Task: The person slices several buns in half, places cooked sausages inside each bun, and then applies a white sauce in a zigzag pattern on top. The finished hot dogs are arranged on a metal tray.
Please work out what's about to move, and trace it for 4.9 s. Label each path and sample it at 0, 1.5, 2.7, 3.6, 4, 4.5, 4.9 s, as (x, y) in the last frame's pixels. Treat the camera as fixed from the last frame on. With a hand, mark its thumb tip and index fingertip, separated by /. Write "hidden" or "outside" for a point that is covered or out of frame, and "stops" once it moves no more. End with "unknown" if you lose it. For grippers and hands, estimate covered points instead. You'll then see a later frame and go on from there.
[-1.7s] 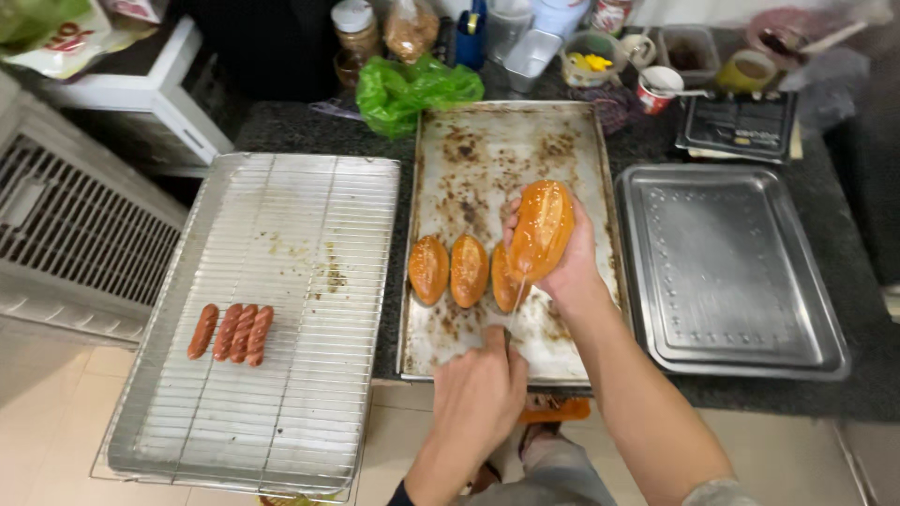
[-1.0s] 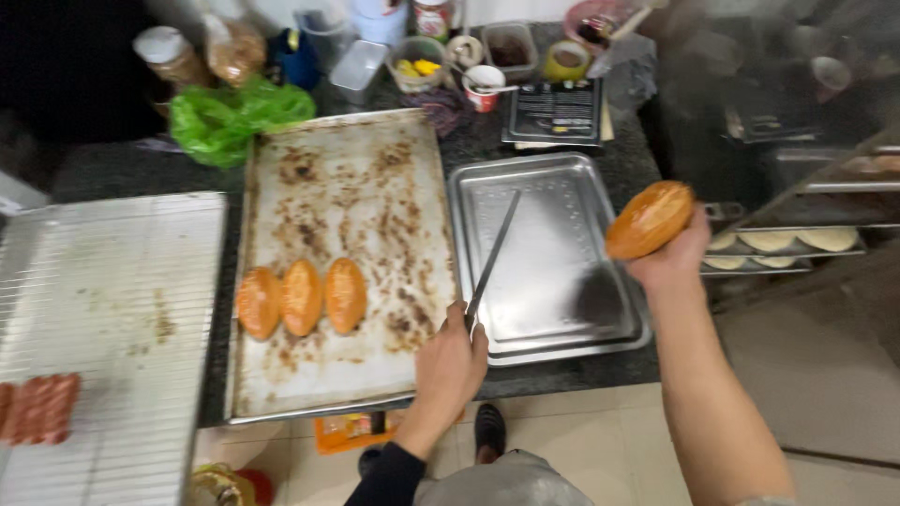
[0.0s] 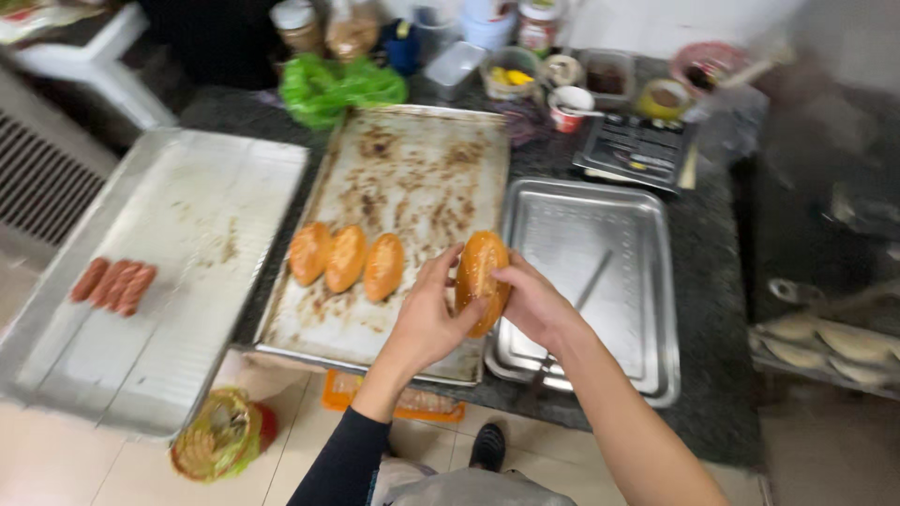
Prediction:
sesame bun: (482, 281) (217, 255) (356, 254) (458, 256) (461, 282) (470, 275) (470, 275)
cooked sausage: (136, 290) (145, 279) (349, 243) (454, 250) (462, 277) (470, 270) (470, 270)
left hand: (481, 305)/(457, 248) (116, 290)/(101, 286) (330, 251)/(327, 244) (422, 251)/(432, 253) (433, 275)/(440, 276) (335, 255)/(343, 254) (317, 267)/(327, 267)
right hand: (496, 271)/(485, 246) (187, 246)/(230, 233) (361, 249)/(372, 230) (455, 238)/(477, 229) (469, 258)/(481, 266) (390, 237)/(416, 226) (386, 249)/(402, 251)

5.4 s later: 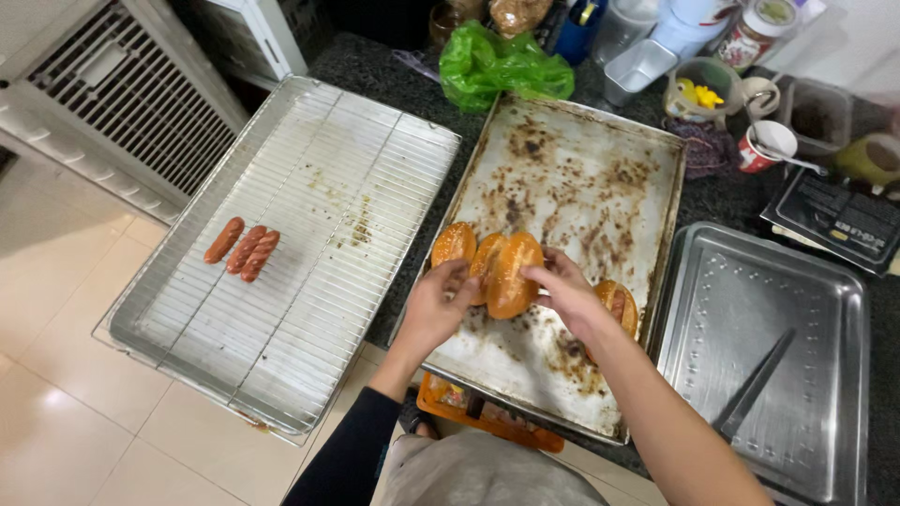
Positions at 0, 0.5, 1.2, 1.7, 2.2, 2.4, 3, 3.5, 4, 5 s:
sesame bun: (513, 274) (402, 266) (349, 255) (360, 261) (418, 263) (451, 264) (505, 259) (557, 284) (559, 308) (553, 308)
cooked sausage: (260, 256) (260, 256) (251, 240) (261, 246) (423, 255) (455, 256) (502, 248) (558, 280) (564, 304) (557, 302)
left hand: (475, 278)/(464, 259) (383, 271)/(368, 248) (239, 258)/(223, 255) (254, 250)/(243, 261) (403, 271)/(410, 263) (440, 277)/(439, 263) (495, 272)/(491, 250) (532, 280)/(530, 273) (536, 299)/(529, 290) (386, 262)/(385, 250)
right hand: (519, 269)/(534, 252) (414, 260)/(423, 235) (347, 245)/(364, 234) (356, 253)/(376, 240) (439, 262)/(447, 232) (468, 268)/(473, 236) (516, 258)/(524, 239) (578, 283)/(590, 267) (580, 291)/(594, 281) (487, 245)/(493, 244)

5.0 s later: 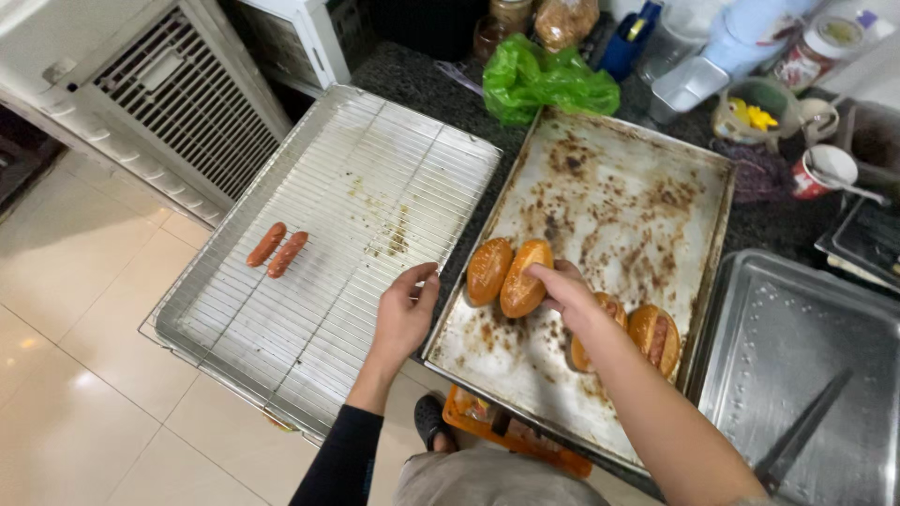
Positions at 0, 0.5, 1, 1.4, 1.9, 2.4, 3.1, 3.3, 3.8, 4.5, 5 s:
sesame bun: (526, 277) (402, 249) (395, 258) (417, 270) (484, 280) (533, 278) (556, 320) (545, 312) stops
sesame bun: (488, 271) (488, 271) (488, 271) (488, 271) (488, 271) (488, 271) (488, 271) (488, 271) (488, 271) (416, 227) (362, 238)
cooked sausage: (287, 253) (285, 248) (312, 251) (426, 261) (482, 269) (530, 269) (558, 316) (551, 305) stops
left hand: (435, 279)/(434, 267) (264, 261)/(256, 257) (295, 259)/(297, 267) (398, 277)/(409, 272) (477, 296)/(466, 290) (491, 284)/(493, 264) (546, 316)/(538, 311) (528, 314)/(522, 302) (400, 263)/(396, 246) (234, 246)/(230, 242) (239, 246)/(225, 241)
right hand: (531, 266)/(536, 265) (417, 233)/(411, 237) (397, 254)/(410, 241) (435, 267)/(438, 249) (502, 280)/(503, 264) (555, 269)/(566, 255) (570, 317)/(585, 296) (578, 283)/(584, 274) (496, 262)/(500, 262) (424, 218)/(436, 212) (369, 229)/(385, 229)

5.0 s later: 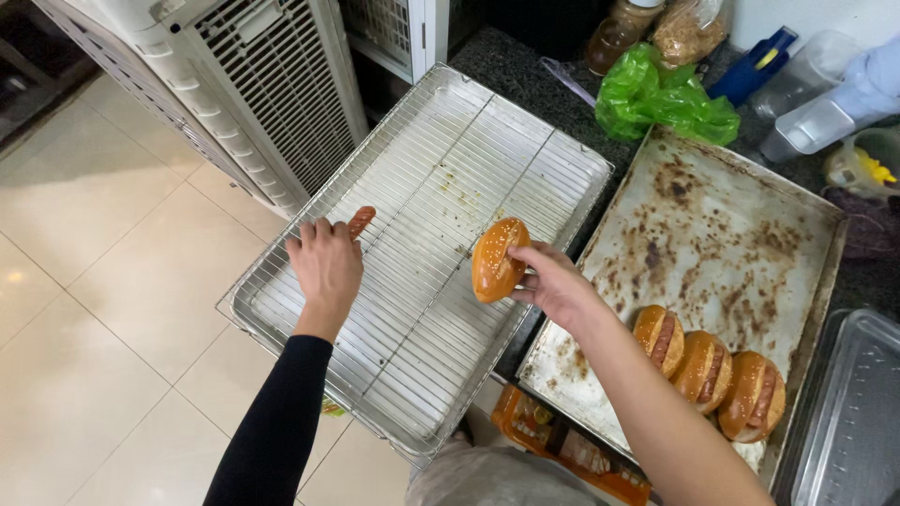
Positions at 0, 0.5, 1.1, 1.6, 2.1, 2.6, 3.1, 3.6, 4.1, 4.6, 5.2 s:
sesame bun: (499, 259) (520, 273) (579, 314) (621, 321) (614, 312) (592, 329) (610, 331) stops
cooked sausage: (359, 222) (380, 231) (590, 310) (626, 315) (626, 313) (606, 329) (602, 322) (599, 315) stops
left hand: (354, 243)/(340, 236) (386, 252)/(373, 253) (598, 339)/(598, 325) (673, 361)/(652, 337) (628, 329)/(615, 311) (610, 338)/(592, 321) (660, 352)/(653, 340) outside outside outside outside
right hand: (512, 251)/(514, 249) (535, 268)/(535, 259) (615, 324)/(608, 298) (670, 341)/(653, 315) (682, 326)/(683, 308) (630, 337)/(645, 316) (753, 375)/(749, 377) outside outside outside outside

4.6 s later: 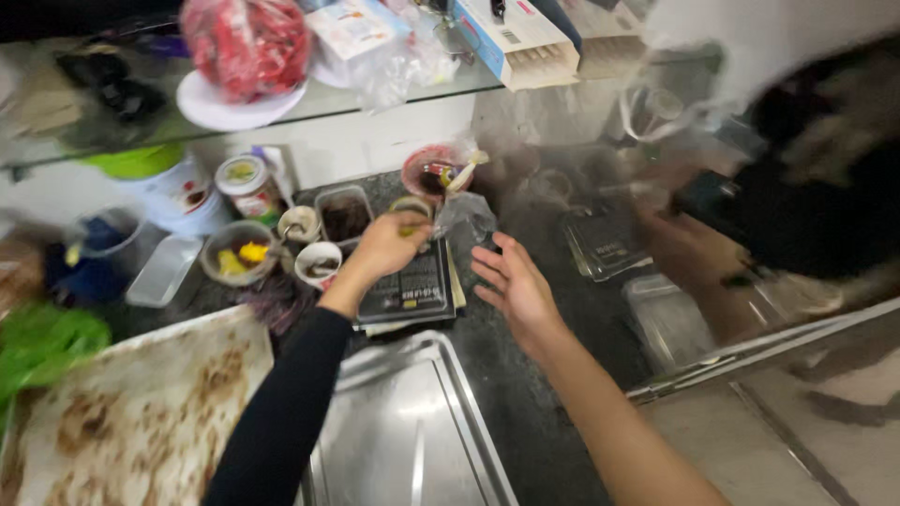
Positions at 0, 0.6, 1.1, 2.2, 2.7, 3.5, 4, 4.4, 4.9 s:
piping bag of white sauce: (463, 174) (454, 163) (389, 206) outside outside outside outside outside outside
left hand: (426, 230)/(427, 223) (466, 181)/(464, 171) (369, 177)/(386, 177) outside outside outside outside outside outside
right hand: (512, 244)/(493, 234) (515, 234)/(499, 234) (477, 259)/(465, 252) outside outside outside outside outside outside

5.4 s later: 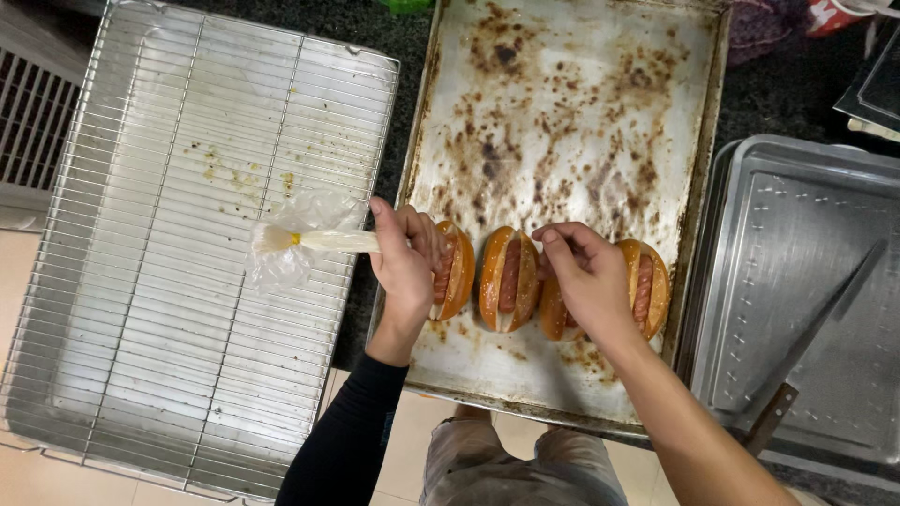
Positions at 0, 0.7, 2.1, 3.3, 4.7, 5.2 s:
piping bag of white sauce: (345, 242) (340, 247) (306, 326) (434, 275) (552, 276) (555, 293)
left hand: (370, 204)/(413, 249) (372, 212)/(414, 255) (340, 273)/(396, 303) (480, 238)/(505, 278) (596, 229)/(605, 277) (590, 243)/(605, 286)
right hand: (547, 236)/(535, 237) (536, 241)/(527, 241) (559, 248)/(546, 248) (615, 241)/(601, 244) (703, 242)/(683, 245) (708, 242)/(686, 246)

